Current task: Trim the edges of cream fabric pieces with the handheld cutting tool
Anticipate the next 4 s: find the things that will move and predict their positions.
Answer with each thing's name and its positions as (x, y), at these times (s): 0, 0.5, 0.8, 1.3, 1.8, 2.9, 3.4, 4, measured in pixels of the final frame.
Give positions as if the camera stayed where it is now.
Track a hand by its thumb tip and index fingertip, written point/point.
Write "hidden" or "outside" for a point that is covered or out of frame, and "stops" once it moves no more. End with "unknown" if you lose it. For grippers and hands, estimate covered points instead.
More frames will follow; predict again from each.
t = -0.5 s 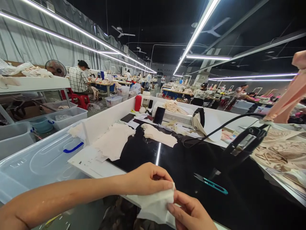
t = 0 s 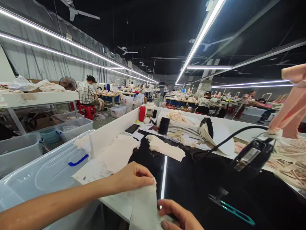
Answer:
cream fabric piece: (144, 208) (149, 185) (152, 182) (165, 133) (164, 145) stops
left hand: (156, 183)/(155, 186) (149, 164)/(147, 166) (148, 159)/(145, 163) (159, 129)/(157, 131) (154, 145)/(155, 146) (157, 142)/(159, 139) (123, 143)/(120, 145) (125, 137)/(122, 141)

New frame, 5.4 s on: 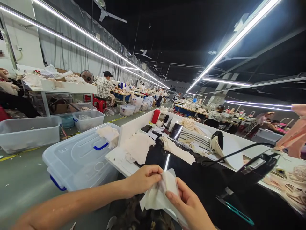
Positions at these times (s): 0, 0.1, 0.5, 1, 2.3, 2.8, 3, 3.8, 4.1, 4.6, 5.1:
cream fabric piece: (163, 193) (161, 195) (160, 204) (159, 199) (182, 190) (192, 207) (193, 208) (192, 215) (193, 218) (190, 216) (190, 218)
black corded handheld cutting tool: (251, 172) (251, 172) (251, 172) (251, 172) (251, 172) (251, 172) (251, 172) (230, 158) (227, 158) stops
left hand: (164, 180)/(164, 182) (162, 181)/(163, 184) (167, 183)/(165, 192) (167, 178)/(159, 185) (188, 176)/(187, 180) (191, 202)/(190, 201) (190, 200)/(190, 201) (191, 199)/(189, 202) (190, 198)/(188, 204) (189, 196)/(188, 202) (188, 200)/(187, 203)
right hand: (167, 189)/(163, 186) (163, 195)/(160, 192) (161, 214)/(158, 218) (155, 209)/(161, 222) (196, 204)/(197, 212) (217, 216)/(216, 213) (245, 201)/(256, 197) (222, 157)/(227, 153) (220, 158)/(224, 155) stops

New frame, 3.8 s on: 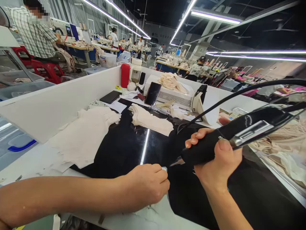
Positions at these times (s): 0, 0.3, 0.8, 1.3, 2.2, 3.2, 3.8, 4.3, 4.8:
black corded handheld cutting tool: (232, 138) (224, 138) (227, 139) (229, 140) (229, 142) (229, 143) (230, 142) (231, 143) (224, 143)
left hand: (163, 185)/(160, 188) (160, 186)/(158, 192) (159, 185)/(159, 190) (158, 187)/(157, 191) (159, 187)/(164, 186) (156, 187)/(162, 184) (159, 190)/(165, 184) stops
right hand: (214, 135)/(219, 123) (211, 138)/(215, 126) (220, 142)/(216, 126) (217, 143)/(216, 128) (216, 147)/(213, 132) (222, 145)/(219, 132) (222, 147)/(216, 133) (218, 147)/(216, 134) (209, 147)/(210, 133)

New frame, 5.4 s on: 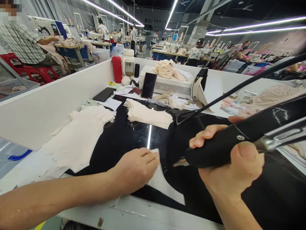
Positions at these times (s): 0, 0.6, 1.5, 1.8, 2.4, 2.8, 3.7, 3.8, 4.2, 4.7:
cream fabric piece: (151, 180) (144, 162) stops
black corded handheld cutting tool: (256, 133) (300, 175) (283, 173) (295, 186) (296, 187) (289, 190) (277, 184) (277, 178) (252, 161) (260, 163)
right hand: (234, 137)/(232, 121) outside/(269, 149) (279, 179)/(257, 146) (294, 190)/(266, 153) (295, 199)/(268, 156) (288, 198)/(268, 159) (304, 198)/(271, 154) (300, 192)/(271, 149) (246, 165)/(242, 139) (247, 162)/(248, 140)

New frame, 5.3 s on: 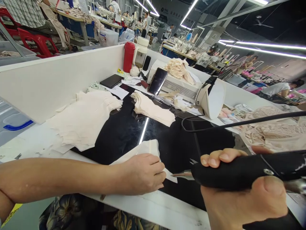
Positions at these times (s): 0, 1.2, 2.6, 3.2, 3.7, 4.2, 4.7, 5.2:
cream fabric piece: (143, 150) (143, 150) (146, 171) (142, 168) (141, 168) (141, 168) (142, 170) (150, 153)
black corded handheld cutting tool: (265, 171) (266, 178) (264, 147) (245, 144) (246, 148) (251, 155) (247, 154) (254, 144)
left hand: (163, 184)/(158, 177) (163, 185)/(158, 176) (165, 172)/(172, 163) (160, 172)/(164, 161) (158, 171)/(167, 160) (156, 173)/(171, 159) (157, 170)/(172, 156) (145, 158)/(151, 161)
right hand: (256, 170)/(255, 151) (262, 182)/(257, 159) (245, 142)/(239, 142) (225, 143)/(222, 141) (226, 146)/(221, 143) (226, 154)/(221, 144) (222, 154)/(220, 145) (221, 147)/(222, 139)

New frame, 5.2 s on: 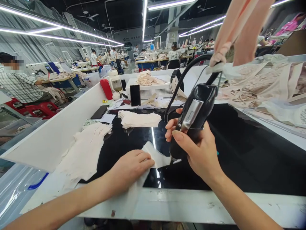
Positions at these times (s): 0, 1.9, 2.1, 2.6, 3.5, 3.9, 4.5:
cream fabric piece: (150, 160) (149, 176) (150, 176) (151, 177) (151, 177) (150, 176) (148, 177)
black corded handheld cutting tool: (192, 118) (210, 143) (209, 143) (186, 114) (183, 114) (185, 116) (187, 119)
left hand: (147, 166)/(154, 166) (151, 159)/(156, 158) (151, 159)/(156, 159) (151, 159)/(153, 161) (151, 159)/(155, 161) stops
right hand: (172, 131)/(178, 124) (195, 147)/(198, 131) (195, 147)/(198, 130) (171, 118)/(178, 111) (165, 119)/(173, 113) (167, 123)/(174, 115) (170, 122)/(177, 115)

